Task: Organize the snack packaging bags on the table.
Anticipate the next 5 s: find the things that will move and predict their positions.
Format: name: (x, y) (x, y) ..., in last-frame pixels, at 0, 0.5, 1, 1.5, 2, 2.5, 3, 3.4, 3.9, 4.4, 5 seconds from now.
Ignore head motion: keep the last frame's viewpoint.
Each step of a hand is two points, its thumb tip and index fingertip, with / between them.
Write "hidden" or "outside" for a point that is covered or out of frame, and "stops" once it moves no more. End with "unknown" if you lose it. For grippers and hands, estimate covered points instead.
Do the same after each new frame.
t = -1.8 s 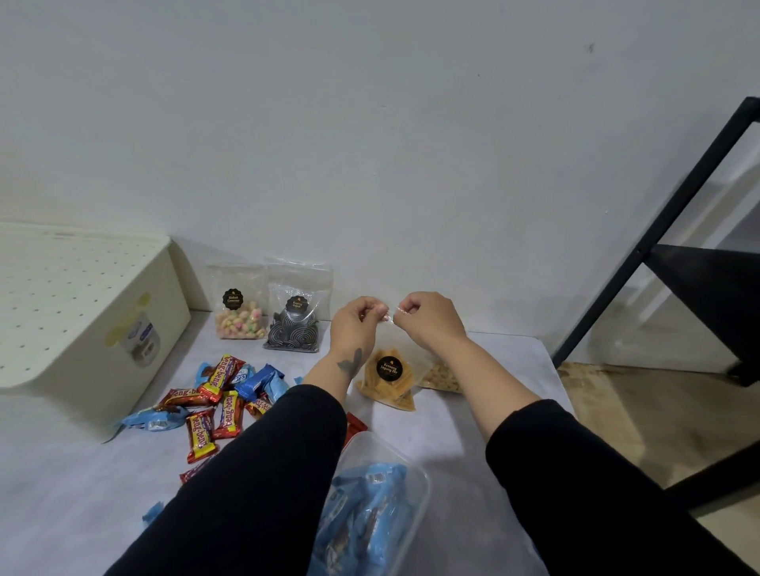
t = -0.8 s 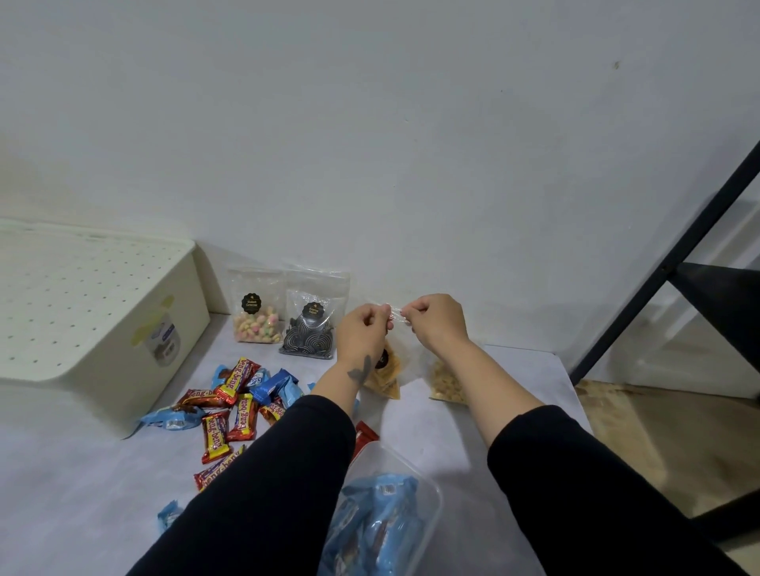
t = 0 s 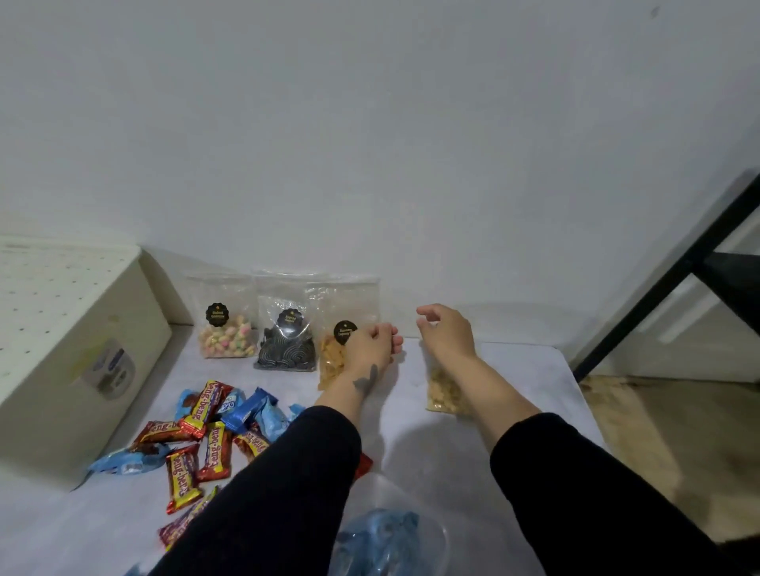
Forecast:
clear bag of pale yellow snacks: (444, 384) (462, 382) (476, 412) (475, 429) (472, 423) (475, 426) (474, 431) (469, 427) (454, 418) stops
left hand: (385, 324)/(399, 334) (438, 360)/(423, 354) (451, 351)/(451, 355) (446, 361)/(449, 361) (446, 357)/(450, 358) (446, 358)/(449, 363) (452, 361)/(456, 368) (449, 358)/(453, 365) (430, 350)/(436, 354) (430, 348)/(435, 352) (439, 351)/(445, 360)
right hand: (424, 318)/(419, 309) (484, 368)/(497, 355) (518, 368)/(511, 369) (507, 381)/(503, 384) (490, 374)/(486, 374) (483, 373)/(480, 376) (476, 367)/(470, 373) (461, 363)/(463, 367) (479, 366)/(461, 362) (489, 375)/(465, 369) (472, 370)/(484, 396)

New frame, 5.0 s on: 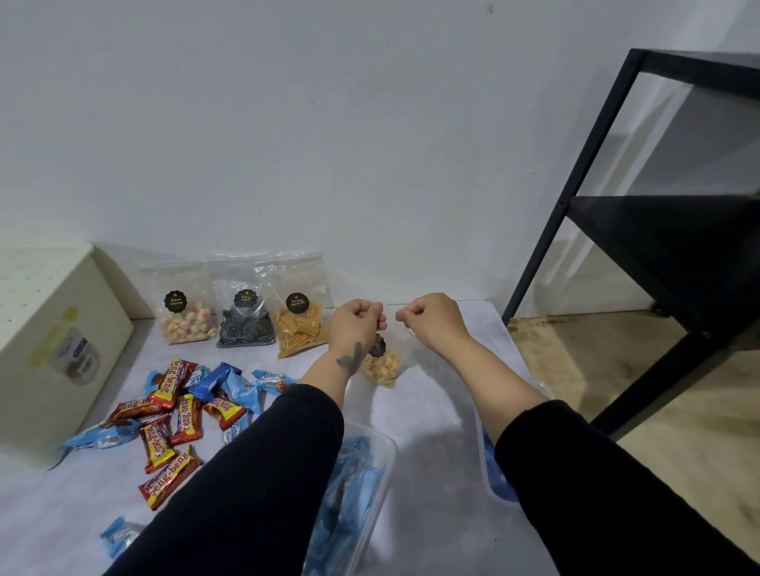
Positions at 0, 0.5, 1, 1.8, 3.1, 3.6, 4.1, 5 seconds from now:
left hand: (375, 303)/(381, 310) (364, 292)/(370, 300) (362, 293)/(368, 302) (365, 295)/(370, 301) (374, 302)/(377, 306) stops
right hand: (402, 313)/(412, 331) (391, 316)/(397, 316) (419, 323)/(410, 316) (412, 319)/(410, 321) (393, 315)/(390, 314) (390, 313)/(391, 316) (383, 306)/(391, 312) (404, 312)/(389, 306)

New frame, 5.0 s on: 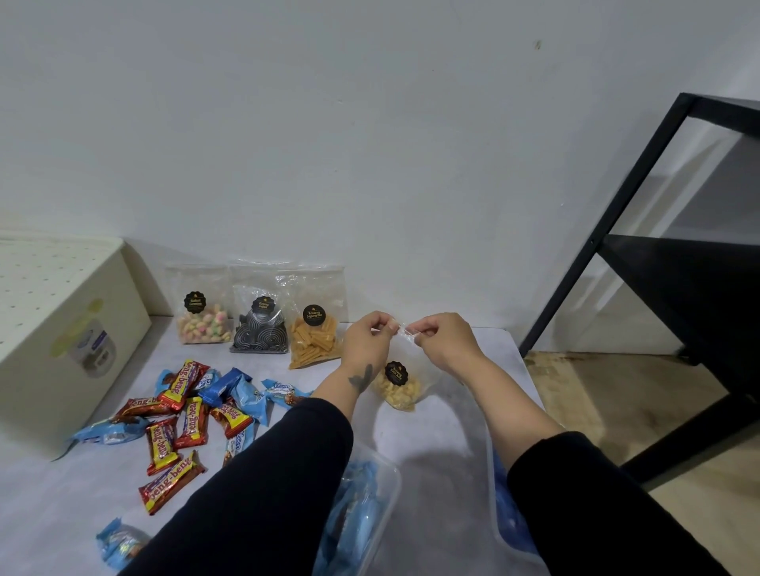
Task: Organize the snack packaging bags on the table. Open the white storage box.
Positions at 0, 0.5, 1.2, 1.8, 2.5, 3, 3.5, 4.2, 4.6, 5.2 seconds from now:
clear bag of pale yellow snacks: (401, 373) (401, 371) (403, 370) (388, 351) (378, 322) stops
white perforated storage box lid: (38, 283) (38, 283) (38, 283) (38, 283) (38, 283) (38, 283) (38, 283) outside outside outside
left hand: (393, 321)/(397, 325) (390, 317)/(397, 321) (396, 323)/(405, 332) (369, 354)/(361, 339) (345, 331)/(340, 318) (136, 327)/(152, 312) outside outside outside outside
right hand: (421, 335)/(406, 328) (429, 341)/(415, 335) (429, 340)/(425, 343) (414, 329)/(405, 323) (407, 308)/(417, 285) (208, 321)/(228, 319) outside outside/(66, 272) outside/(68, 267) outside

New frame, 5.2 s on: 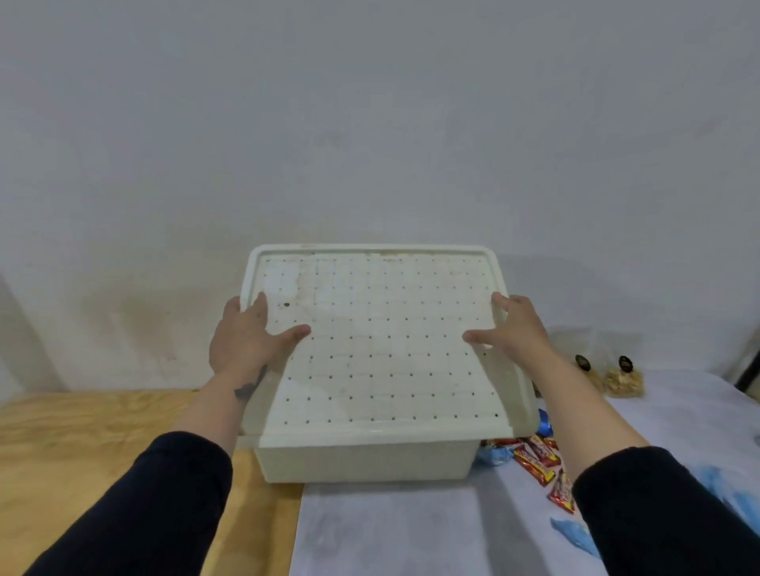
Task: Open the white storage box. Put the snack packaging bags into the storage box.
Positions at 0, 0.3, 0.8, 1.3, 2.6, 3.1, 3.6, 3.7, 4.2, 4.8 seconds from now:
clear bag of orange chips: (584, 369) (584, 369) (584, 369) (584, 369) (584, 369) (584, 369) (583, 368) (587, 363) (541, 284) (383, 344)
clear bag of dark cookies: (535, 365) (535, 365) (535, 365) (535, 365) (535, 365) (535, 365) (538, 367) (541, 364) (492, 286) (324, 349)
white perforated storage box lid: (380, 342) (386, 411) outside outside (396, 533) stops
left hand: (308, 324)/(258, 289) (309, 430)/(238, 384) outside/(247, 575) outside/(269, 551) (573, 442)/(557, 416) (553, 376)/(531, 353) (538, 385)/(525, 349) (540, 382)/(529, 343) (491, 307)/(479, 265) (318, 368)/(309, 327)
right hand: (462, 331)/(495, 290) (510, 438)/(539, 378) outside/(547, 569) outside/(509, 545) (625, 480)/(616, 451) (606, 385)/(599, 355) (592, 387)/(587, 349) (594, 383)/(590, 344) (541, 313)/(547, 264) (385, 366)/(395, 323)

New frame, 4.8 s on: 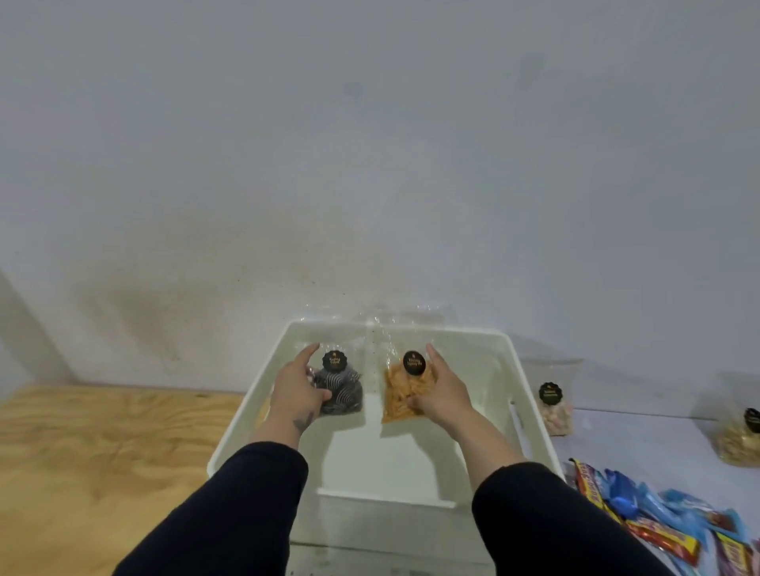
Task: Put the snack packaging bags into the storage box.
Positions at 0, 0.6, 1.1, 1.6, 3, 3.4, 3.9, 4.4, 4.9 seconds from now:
clear bag of orange chips: (410, 373) (376, 388) (384, 396) stops
clear bag of pale yellow snacks: (742, 425) (742, 425) (742, 425) (742, 425) (693, 428) (664, 327) (461, 348) (457, 394) (463, 399)
clear bag of dark cookies: (336, 371) (333, 392) (324, 391) stops
clear bag of pastel candies: (552, 400) (552, 400) (552, 400) (552, 400) (595, 409) (585, 324) (407, 361) (418, 398) (417, 405)
left hand: (325, 397)/(318, 343) (312, 400)/(315, 365) (392, 383)/(393, 361) (584, 392)/(580, 371) (593, 432)/(584, 381) (578, 345)/(565, 284) (410, 382)/(388, 326) (417, 413)/(403, 366) (403, 390)/(400, 357)
right hand: (410, 405)/(428, 344) (379, 405)/(399, 359) (431, 387)/(425, 365) (654, 406)/(639, 388) (701, 433)/(709, 380) (663, 341)/(686, 274) (467, 353)/(479, 304) (473, 408)/(473, 357) (479, 389)/(473, 361)

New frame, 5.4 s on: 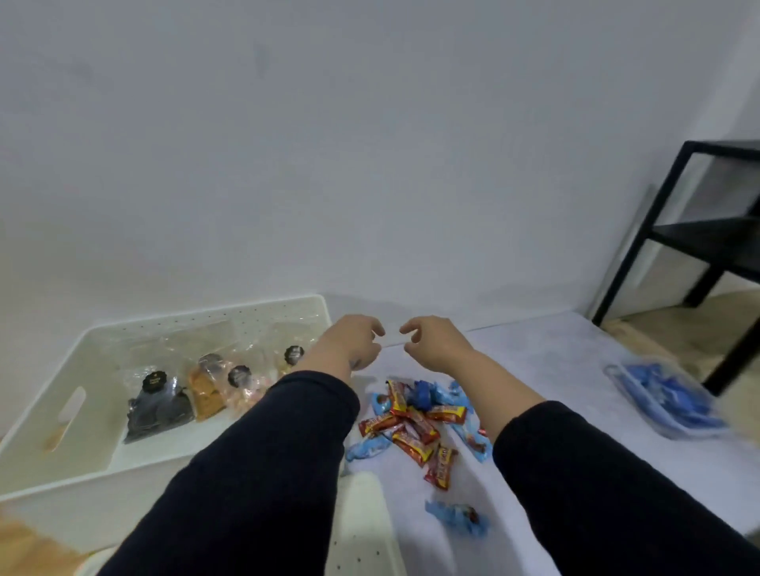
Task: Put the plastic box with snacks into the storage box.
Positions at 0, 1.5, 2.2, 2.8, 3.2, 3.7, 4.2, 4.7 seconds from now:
clear tub of light blue snacks: hidden (604, 432) (643, 465) (620, 429) (509, 368) (266, 399) hidden hidden
clear tub of dark blue snacks: (665, 397) (673, 379) (634, 413) (606, 376) (491, 308) (261, 336) (271, 399) (282, 398)
left hand: (376, 341)/(380, 329) (581, 423)/(551, 399) (618, 404)/(572, 372) (594, 375)/(550, 343) (472, 305)/(429, 269) (229, 335)/(202, 297) (258, 423)/(235, 374) (277, 423)/(241, 372)
right hand: (406, 341)/(401, 328) (715, 397)/(704, 378) (668, 417)/(654, 394) (636, 384)/(621, 351) (519, 311)/(511, 268) (282, 340)/(290, 293) (292, 410)/(289, 372) (312, 368)/(310, 335)

